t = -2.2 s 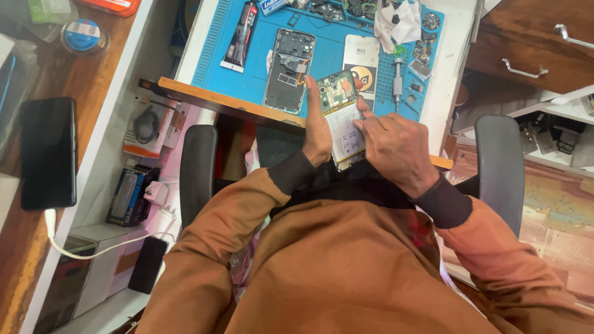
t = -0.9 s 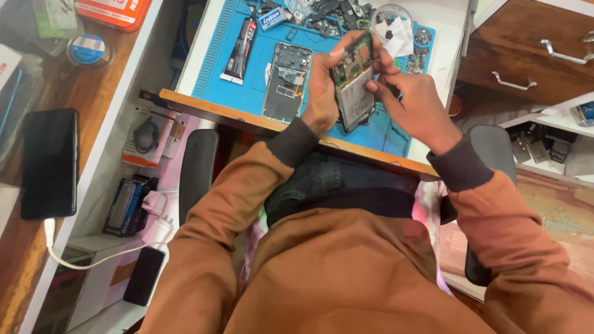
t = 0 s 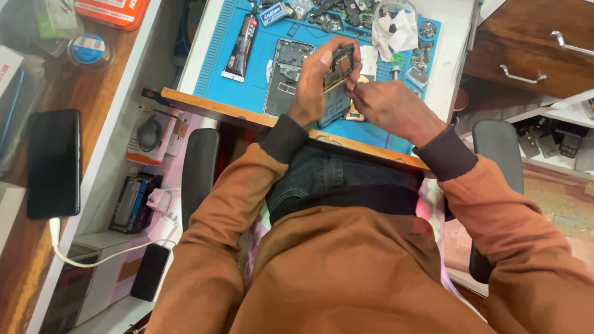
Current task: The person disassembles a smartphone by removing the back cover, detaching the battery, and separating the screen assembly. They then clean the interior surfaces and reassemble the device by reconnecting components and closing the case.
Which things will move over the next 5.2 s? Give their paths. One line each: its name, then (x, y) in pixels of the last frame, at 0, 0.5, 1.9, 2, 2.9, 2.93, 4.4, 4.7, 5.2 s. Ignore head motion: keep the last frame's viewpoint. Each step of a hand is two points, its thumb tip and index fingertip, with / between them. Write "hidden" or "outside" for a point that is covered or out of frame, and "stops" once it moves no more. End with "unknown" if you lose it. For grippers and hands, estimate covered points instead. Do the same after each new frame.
opened smartphone chassis: (338, 85) (335, 92) (301, 77) (299, 78) (291, 82) (291, 81) (332, 84) (327, 93) (327, 93)
white phone battery: (336, 102) (332, 108) (357, 104) (356, 101) (328, 81) (328, 81) hidden (355, 83) (355, 83)
thin metal pry tool: hidden (355, 110) (387, 131) (389, 129) hidden hidden hidden hidden hidden
translucent battery adhesive strip: hidden hidden (296, 88) (295, 87) (286, 91) (286, 91) (324, 88) (318, 98) (318, 98)
left hand: (325, 53)/(355, 57) (320, 77)/(355, 75) (258, 42)/(299, 35) (252, 39)/(294, 30) (248, 32)/(287, 25) (248, 32)/(288, 26) (325, 68)/(323, 59) (318, 74)/(316, 63) (310, 75)/(311, 71)
right hand: (350, 98)/(358, 95) (354, 114)/(363, 112) (382, 107)/(380, 104) (383, 101)/(381, 100) (349, 74)/(341, 78) (351, 73)/(343, 78) (336, 107)/(329, 95) (331, 114)/(325, 106) (331, 113)/(324, 108)

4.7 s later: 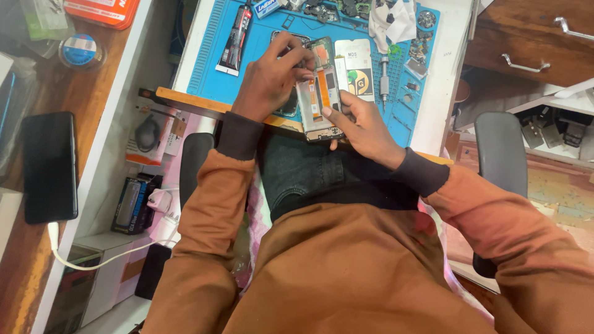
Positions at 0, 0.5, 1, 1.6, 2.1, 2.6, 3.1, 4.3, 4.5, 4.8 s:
opened smartphone chassis: (320, 90) (321, 90) (326, 86) (309, 94) (310, 104) (309, 106) (308, 105) (313, 105) (315, 108) (320, 106)
phone screen panel marked MDS: (356, 76) (356, 76) (356, 76) (356, 76) (356, 76) (356, 76) (356, 76) (393, 54) (378, 58) (368, 67)
translucent battery adhesive strip: (312, 96) (311, 96) (295, 93) (326, 93) (326, 102) (498, 38) hidden hidden hidden hidden
left hand: (312, 71)/(308, 60) (304, 73)/(304, 69) (298, 63)/(300, 63) (317, 76)/(318, 75) (329, 79)/(331, 78) (329, 79)/(332, 59) (328, 82)/(326, 57) (332, 79)/(337, 64) (339, 77)/(343, 67) (342, 78)/(345, 81)
right hand: (326, 112)/(319, 104) (325, 110)/(318, 105) (333, 102)/(326, 102) (339, 102)/(325, 111) (331, 118)/(326, 110) (512, 53)/(510, 53) (516, 43)/(528, 20) (397, 41)/(402, 6) (385, 45)/(389, 12) (375, 53)/(378, 13)

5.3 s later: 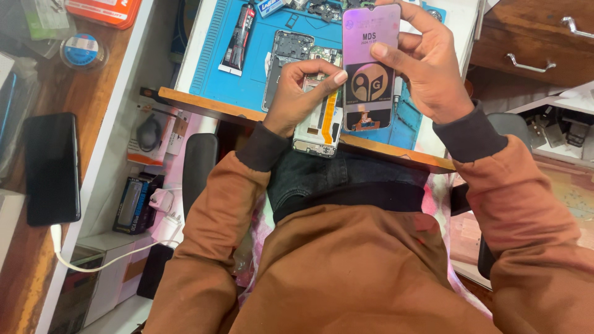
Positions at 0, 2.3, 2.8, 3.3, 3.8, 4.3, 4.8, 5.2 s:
opened smartphone chassis: (319, 105) (272, 91) (282, 93) (282, 97) (285, 94) (285, 96) (279, 104) (245, 96)
phone screen panel marked MDS: (369, 69) hidden (538, 135) hidden hidden hidden hidden hidden
left hand: (342, 78)/(344, 81) (252, 35)/(322, 41) (264, 44)/(332, 34) (266, 51)/(320, 51) (273, 46)/(322, 48) (275, 50)/(321, 51) (254, 61)/(305, 54) (210, 59)/(236, 35)

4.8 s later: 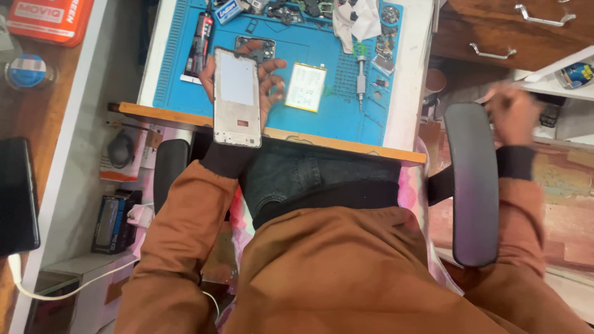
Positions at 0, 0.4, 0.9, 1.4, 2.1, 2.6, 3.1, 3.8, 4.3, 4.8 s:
opened smartphone chassis: (237, 98) (198, 93) (231, 89) (257, 107) (269, 102) (271, 101) (284, 99) (297, 85) (307, 78) (304, 78)
small razor blade: (382, 64) (376, 54) (361, 50) (321, 74) (210, 108) (217, 103) (218, 106) (240, 91) (259, 86) (252, 77)
left hand: (203, 56)/(257, 44) (154, 58)/(178, 30) (224, 66)/(198, 46) (274, 114)/(237, 72) (290, 130)/(251, 75) (293, 131)/(255, 77) (291, 128)/(256, 60) (302, 113)/(273, 44) (310, 102)/(288, 59) (308, 104)/(286, 57)
right hand: (502, 92)/(501, 94) (384, 60)/(385, 49) (373, 53)/(379, 46) (337, 63)/(336, 57) (251, 109)/(245, 96) (255, 108)/(251, 93) (254, 113)/(250, 102) (267, 98)/(262, 86) (277, 94)/(272, 82) (273, 87)/(269, 75)

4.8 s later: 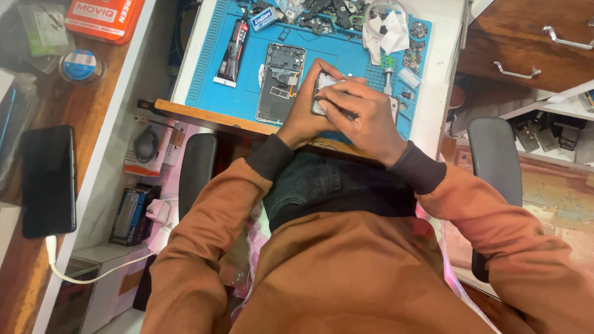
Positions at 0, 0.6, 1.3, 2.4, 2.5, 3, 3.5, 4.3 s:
opened smartphone chassis: (353, 99) (351, 100) (354, 102) (351, 102) (351, 102) (348, 103) (341, 103) (342, 105)
small razor blade: (318, 96) (321, 101) (319, 112) (322, 103) (322, 105) (320, 108) (318, 102) (318, 109)
left hand: (354, 124)/(337, 79) (352, 129)/(338, 81) (353, 128)/(339, 85) (352, 132)/(342, 84) (352, 131)/(341, 83) (351, 132)/(340, 85) (344, 135)/(340, 72) (345, 137)/(344, 86)
right hand: (325, 105)/(322, 94) (325, 108)/(325, 97) (326, 117)/(321, 109) (329, 109)/(327, 98) (327, 111)/(325, 101) (326, 113)/(323, 103) (328, 117)/(317, 111) (330, 115)/(320, 103)

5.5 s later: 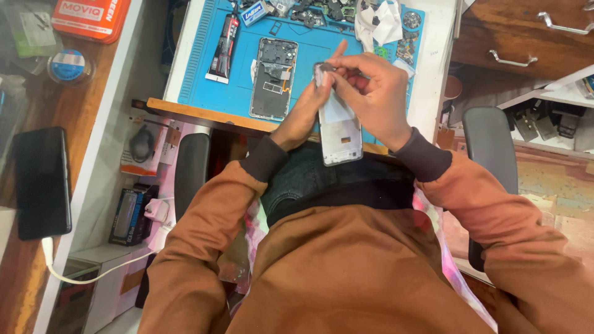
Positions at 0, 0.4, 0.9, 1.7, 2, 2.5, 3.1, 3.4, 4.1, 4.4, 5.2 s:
opened smartphone chassis: (338, 115) (331, 118) (327, 120) (326, 123) (323, 123) (324, 122) (323, 124) (323, 123) (323, 121) stops
small razor blade: (326, 68) (326, 68) (325, 70) (325, 72) (323, 75) (325, 70) (322, 80) (322, 80) (316, 93) (319, 80) (322, 83)
left hand: (325, 73)/(344, 47) (300, 68)/(347, 63) (306, 66)/(355, 60) (313, 68)/(356, 96) (311, 68)/(352, 95) (309, 67)/(355, 84) (313, 68)/(355, 104) (310, 68)/(351, 101) (311, 64)/(350, 87) stops
right hand: (332, 76)/(331, 61) (332, 75)/(332, 62) (329, 76)/(330, 64) (329, 79)/(328, 64) (328, 84)/(325, 72) (329, 77)/(329, 65) (325, 89)/(323, 77) (325, 87)/(324, 75) (320, 99)/(317, 89) (324, 86)/(324, 73) (326, 89)/(325, 78)

